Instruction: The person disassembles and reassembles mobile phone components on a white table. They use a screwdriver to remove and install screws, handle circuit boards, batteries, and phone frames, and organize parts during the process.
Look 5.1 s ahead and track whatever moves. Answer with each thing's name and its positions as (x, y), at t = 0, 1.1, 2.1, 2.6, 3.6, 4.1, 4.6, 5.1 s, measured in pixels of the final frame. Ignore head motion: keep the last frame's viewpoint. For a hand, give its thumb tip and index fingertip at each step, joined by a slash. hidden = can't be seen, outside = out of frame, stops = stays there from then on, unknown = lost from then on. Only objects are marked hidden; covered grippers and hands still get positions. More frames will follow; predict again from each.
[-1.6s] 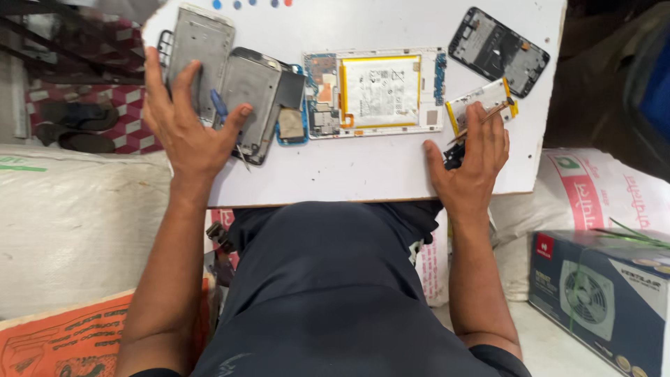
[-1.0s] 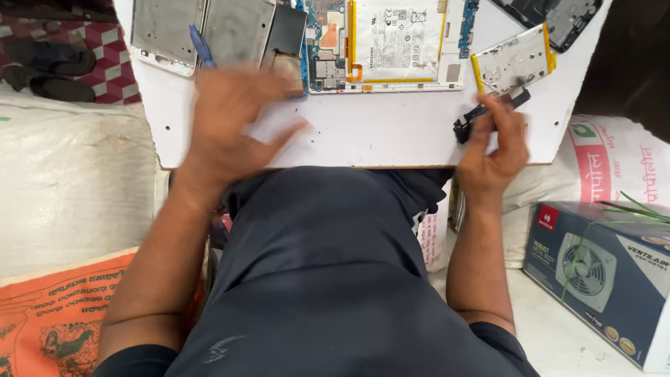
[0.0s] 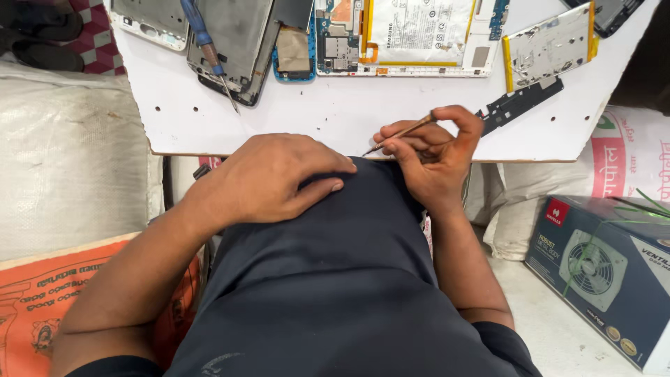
copper precision screwdriver: (401, 133) (387, 61) (361, 60) (355, 66) (347, 84) (377, 72) (401, 105) (386, 113)
left hand: (338, 186)/(348, 169) (331, 129)/(311, 127) (330, 131)/(311, 124) (330, 130)/(312, 124) (328, 131)/(309, 125) (335, 130)/(313, 127) (334, 114)/(309, 104) (342, 127)/(321, 114)
right hand: (391, 140)/(435, 111) (371, 65)/(414, 57) (356, 65)/(379, 57) (332, 71)/(371, 69) (351, 79)/(363, 88) (359, 71)/(392, 72) (386, 109)/(452, 97) (369, 118)/(432, 111)

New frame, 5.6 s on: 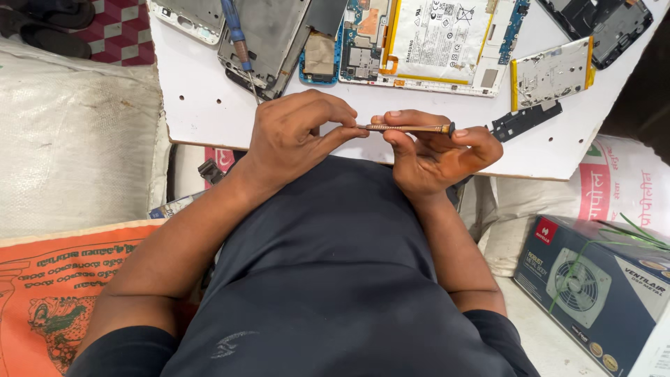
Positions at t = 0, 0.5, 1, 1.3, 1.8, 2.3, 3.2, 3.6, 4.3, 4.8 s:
copper precision screwdriver: (407, 128) (408, 92) (395, 81) (389, 78) (368, 77) (377, 68) (367, 82) (377, 73) (385, 71) (374, 80)
left hand: (364, 131)/(347, 120) (350, 133)/(338, 112) (347, 152)/(320, 135) (347, 152)/(320, 134) (347, 151)/(319, 136) (346, 151)/(319, 135) (348, 149)/(323, 130) stops
right hand: (389, 129)/(448, 130) (384, 95)/(433, 95) (381, 82)/(421, 85) (377, 82)/(416, 80) (355, 91)/(387, 82) (351, 75)/(396, 60) (357, 83)/(388, 83) (355, 88)/(403, 72) (365, 70)/(414, 62) (359, 81)/(391, 83)

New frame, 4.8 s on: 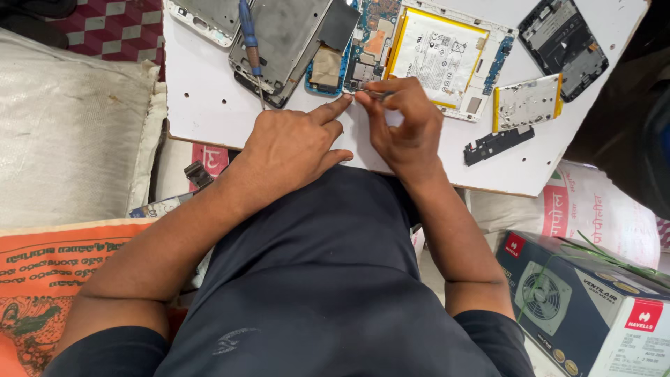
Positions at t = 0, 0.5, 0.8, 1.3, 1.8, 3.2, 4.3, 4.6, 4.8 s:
copper precision screwdriver: (377, 95) (402, 130) (392, 130) (394, 125) (406, 118) (402, 140) (407, 45) (399, 41) (395, 40)
left hand: (347, 156)/(324, 134) (343, 155)/(340, 131) (330, 140)/(330, 125) (345, 143)/(344, 122) (358, 138)/(353, 132) (357, 138)/(350, 131) (351, 160)/(340, 129) (351, 159)/(332, 136) (353, 160)/(332, 136)
right hand: (362, 95)/(394, 99) (381, 128)/(436, 123) (372, 132)/(421, 125) (376, 128)/(426, 118) (388, 122)/(447, 102) (376, 141)/(435, 138) (388, 47)/(435, 37) (383, 44)/(425, 33) (380, 45)/(421, 34)

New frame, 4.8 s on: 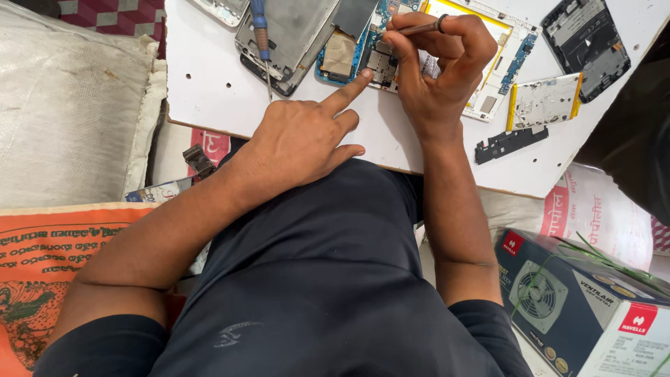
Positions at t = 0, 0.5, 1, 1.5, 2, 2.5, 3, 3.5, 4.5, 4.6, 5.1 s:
copper precision screwdriver: (414, 29) (410, 28) (391, 30) (395, 32) (400, 18) (399, 21) (417, 19) (411, 24) (420, 16) stops
right hand: (396, 33)/(443, 24) (390, 31)/(438, 24) (375, 24)/(411, 19) (390, 31)/(419, 28) (377, 17)/outside (378, 21)/(412, 12) (405, 16)/(443, 10) (390, 29)/(430, 25) (412, 17)/(453, 3) (412, 17)/(452, 3) (404, 23)/(444, 10)

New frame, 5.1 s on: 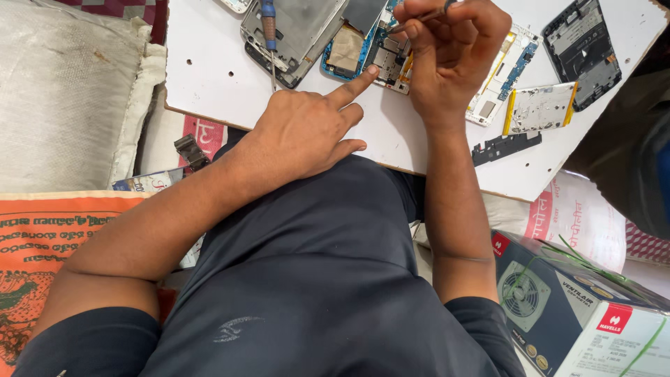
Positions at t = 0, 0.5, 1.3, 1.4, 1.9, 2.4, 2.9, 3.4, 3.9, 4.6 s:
copper precision screwdriver: (422, 19) (417, 19) (454, 16) (459, 17) (469, 9) (480, 23) (451, 125) (445, 153) (430, 151) (432, 149)
left hand: (359, 148)/(338, 121) (358, 148)/(339, 119) (370, 130)/(358, 108) (377, 89)/(369, 69) (379, 22)/(374, 20) (363, 59)/(361, 50) (351, 112)/(340, 98) (367, 115)/(373, 101) (365, 120)/(371, 111) (367, 125)/(371, 115)
right hand: (408, 23)/(449, 12) (402, 21)/(447, 2) (426, 19)/outside (435, 23)/outside (443, 18)/outside (460, 29)/(534, 11) (439, 123)/(498, 123) (434, 153)/(497, 161) (425, 150)/(480, 166) (424, 144)/(479, 164)

